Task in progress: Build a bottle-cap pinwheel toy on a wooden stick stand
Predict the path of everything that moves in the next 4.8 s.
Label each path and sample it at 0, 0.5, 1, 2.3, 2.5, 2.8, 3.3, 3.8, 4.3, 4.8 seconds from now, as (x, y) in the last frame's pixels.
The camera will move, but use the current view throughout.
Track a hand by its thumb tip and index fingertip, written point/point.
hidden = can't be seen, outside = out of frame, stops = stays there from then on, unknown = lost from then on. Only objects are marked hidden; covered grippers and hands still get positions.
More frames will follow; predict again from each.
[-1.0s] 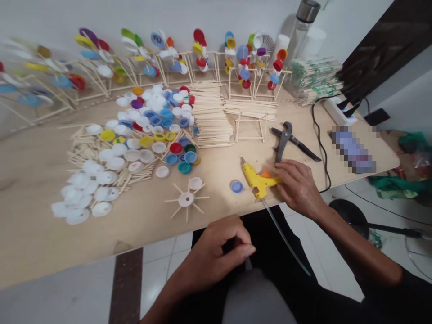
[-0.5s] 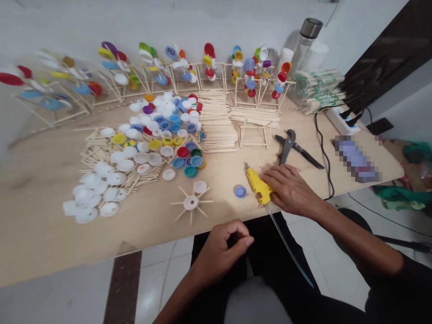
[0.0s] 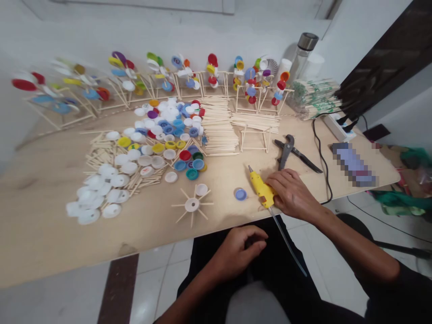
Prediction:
yellow hot glue gun: (262, 189) (272, 174) (274, 164) (274, 153) (272, 153) (273, 149) (284, 163) (293, 175) (265, 198) (259, 206)
left hand: (265, 245)/(269, 242) (284, 227)/(284, 212) (287, 205)/(291, 219) (282, 196)/(289, 224) (278, 195)/(284, 222) (282, 194)/(295, 210) (219, 225)/(224, 218) (190, 216)/(186, 205) (193, 209)/(194, 200) (196, 210)/(195, 201)
right hand: (278, 193)/(265, 185) (287, 185)/(275, 171) (287, 178)/(278, 161) (280, 165)/(277, 148) (279, 166)/(275, 149) (279, 162)/(275, 147) unknown

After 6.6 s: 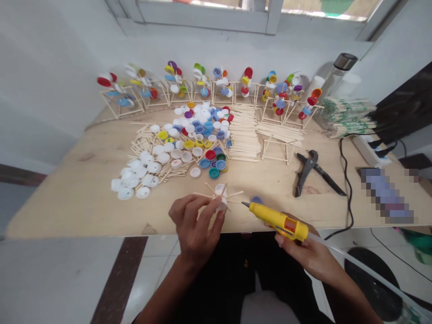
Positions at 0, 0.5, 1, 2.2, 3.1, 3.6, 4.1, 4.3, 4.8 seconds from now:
yellow hot glue gun: (281, 221) (278, 223) (279, 222) (320, 179) (314, 182) stops
white cap hub with wooden stick spokes: (221, 202) (220, 201) (220, 202) (223, 203) (213, 201) (212, 201) (219, 200) (222, 201) (226, 201)
blue bottle cap: (257, 200) (257, 200) (257, 200) (257, 200) (257, 200) (256, 202) (249, 200) (248, 201) (245, 201)
left hand: (219, 207)/(221, 200) (219, 207)/(218, 200) (219, 207)/(219, 200) (223, 207)/(222, 199) (215, 206)/(211, 199) (213, 206)/(211, 198) (218, 207)/(218, 202) (219, 207)/(221, 202) (223, 208)/(225, 203)
right hand: (276, 236)/(267, 228) (275, 238)/(269, 232) (276, 238)/(269, 232) (324, 185)/(321, 176) (330, 195)/(327, 177) (258, 209)/(253, 196) (251, 205)/(245, 196) (249, 204)/(241, 198) (247, 206)/(240, 198)

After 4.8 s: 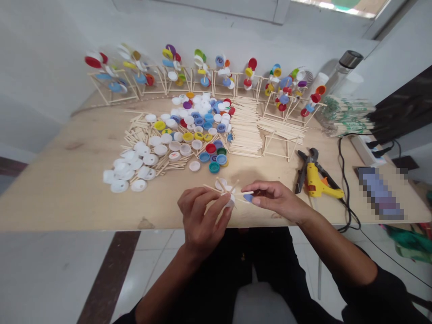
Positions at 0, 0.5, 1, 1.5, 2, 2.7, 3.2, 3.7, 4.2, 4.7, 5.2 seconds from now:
yellow hot glue gun: (315, 181) (315, 181) (315, 181) (315, 181) (315, 181) (315, 181) (315, 181) (315, 181) (313, 181) (321, 178) (353, 162)
white cap hub with wooden stick spokes: (229, 196) (232, 196) (231, 197) (231, 199) (235, 201) (240, 207) (235, 209) (230, 206) (235, 203) (237, 198) (238, 195)
blue bottle cap: (248, 197) (247, 199) (247, 199) (247, 202) (252, 207) (256, 210) (253, 202) (245, 198) (249, 195) (251, 189) (253, 185)
left hand: (225, 203)/(228, 198) (227, 204)/(231, 198) (227, 204)/(231, 198) (226, 206)/(230, 201) (232, 210)/(237, 206) (231, 213)/(234, 201) (228, 214)/(229, 204) (225, 214)/(222, 202) (230, 211)/(227, 199) (233, 207)/(229, 196) (237, 202)/(232, 192)
right hand: (250, 202)/(242, 194) (250, 201)/(242, 196) (246, 206)/(240, 195) (245, 210)/(240, 196) (240, 212)/(238, 194) (243, 214)/(236, 201) (250, 217)/(245, 188) (306, 188)/(302, 176) (324, 195)/(319, 178) (325, 191)/(326, 179) (337, 166)/(334, 165)

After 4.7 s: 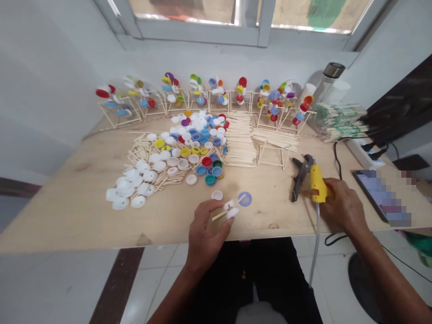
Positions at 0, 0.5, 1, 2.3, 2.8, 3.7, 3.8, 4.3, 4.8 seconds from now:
yellow hot glue gun: (317, 184) (345, 165) (296, 207) (278, 218) (279, 218) (326, 188) (323, 184) (311, 185) (308, 188)
white cap hub with wooden stick spokes: (231, 210) (232, 206) (231, 207) (231, 207) (231, 208) (219, 210) (217, 209) (215, 211) (195, 211)
blue bottle cap: (244, 199) (246, 196) (243, 196) (242, 196) (242, 198) (235, 197) (232, 197) (229, 198) (209, 197)
left hand: (227, 218)/(223, 208) (231, 214)/(226, 204) (230, 214)/(225, 206) (230, 214)/(226, 207) (230, 215)/(226, 208) (218, 215)/(212, 207) (216, 216)/(209, 207) (212, 217)/(205, 207) (192, 216)/(187, 208)
right hand: (323, 197)/(323, 184) (330, 171)/(327, 170) (286, 219)/(279, 215) (271, 224)/(277, 229) (273, 224)/(278, 228) (315, 194)/(316, 188) (318, 190)/(318, 184) (317, 192)/(311, 181) (333, 196)/(324, 183)

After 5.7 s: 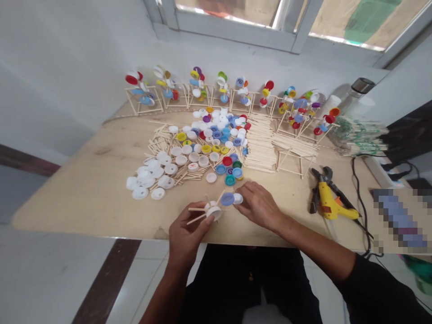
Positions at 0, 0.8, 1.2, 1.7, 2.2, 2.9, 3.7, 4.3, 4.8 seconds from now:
white cap hub with wooden stick spokes: (213, 212) (239, 216) (243, 217) (245, 220) (250, 224) (257, 227) (251, 224) (245, 216) (247, 212)
blue bottle cap: (227, 199) (253, 212) (257, 215) (260, 223) (265, 227) (263, 231) (261, 236) (258, 225) (260, 218)
white bottle cap: (238, 199) (261, 203) (261, 206) (264, 211) (271, 215) (276, 224) (271, 224) (266, 214) (266, 207)
left hand: (214, 215)/(207, 208) (239, 222)/(233, 212) (242, 223)/(238, 214) (245, 227)/(239, 219) (250, 230)/(244, 221) (259, 234)/(254, 223) (251, 235)/(244, 220) (247, 221)/(238, 214) (249, 218)/(240, 210)
right hand: (237, 204)/(236, 196) (263, 209)/(252, 200) (263, 213)/(254, 204) (265, 218)/(258, 214) (269, 221)/(258, 206) (265, 234)/(250, 214) (258, 231)/(251, 200) (328, 208)/(322, 192) (338, 213)/(330, 197)

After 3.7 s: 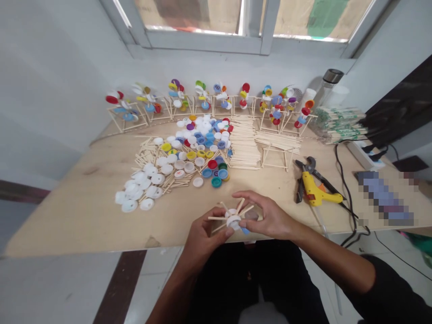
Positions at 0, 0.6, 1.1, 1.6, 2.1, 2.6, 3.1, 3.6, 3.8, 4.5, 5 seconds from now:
yellow hot glue gun: (313, 190) (313, 190) (312, 190) (334, 174) (317, 170) (283, 209) (278, 212) stops
white cap hub with wooden stick spokes: (234, 220) (230, 213) (231, 210) (230, 207) stops
blue bottle cap: (245, 230) (243, 220) (244, 213) (243, 211) (242, 212) (238, 209) stops
white bottle cap: (251, 217) (249, 209) (249, 203) (248, 200) (248, 201) (243, 197) stops
left hand: (233, 230)/(229, 217) (230, 218)/(224, 212) (232, 214)/(225, 208) (232, 212)/(225, 205) stops
right hand: (240, 225)/(232, 197) (310, 194)/(303, 180) (324, 199)/(315, 184) (330, 186)/(333, 177) (309, 180)/(305, 181) (275, 220)/(273, 219) (270, 218)/(276, 222) stops

